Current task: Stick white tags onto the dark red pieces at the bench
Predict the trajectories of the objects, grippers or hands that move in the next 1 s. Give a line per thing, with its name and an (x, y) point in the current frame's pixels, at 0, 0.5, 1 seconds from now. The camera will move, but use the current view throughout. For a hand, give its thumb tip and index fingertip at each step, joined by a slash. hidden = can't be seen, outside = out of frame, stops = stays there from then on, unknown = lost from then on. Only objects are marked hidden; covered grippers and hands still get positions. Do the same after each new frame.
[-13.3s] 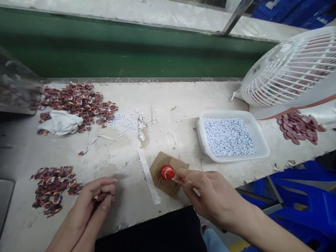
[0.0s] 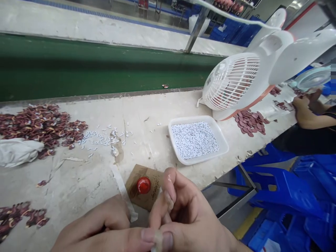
thin white applicator stick: (164, 194) (154, 130) (194, 138)
right hand: outside/(170, 202) (161, 135)/(157, 131) (193, 140)/(191, 138)

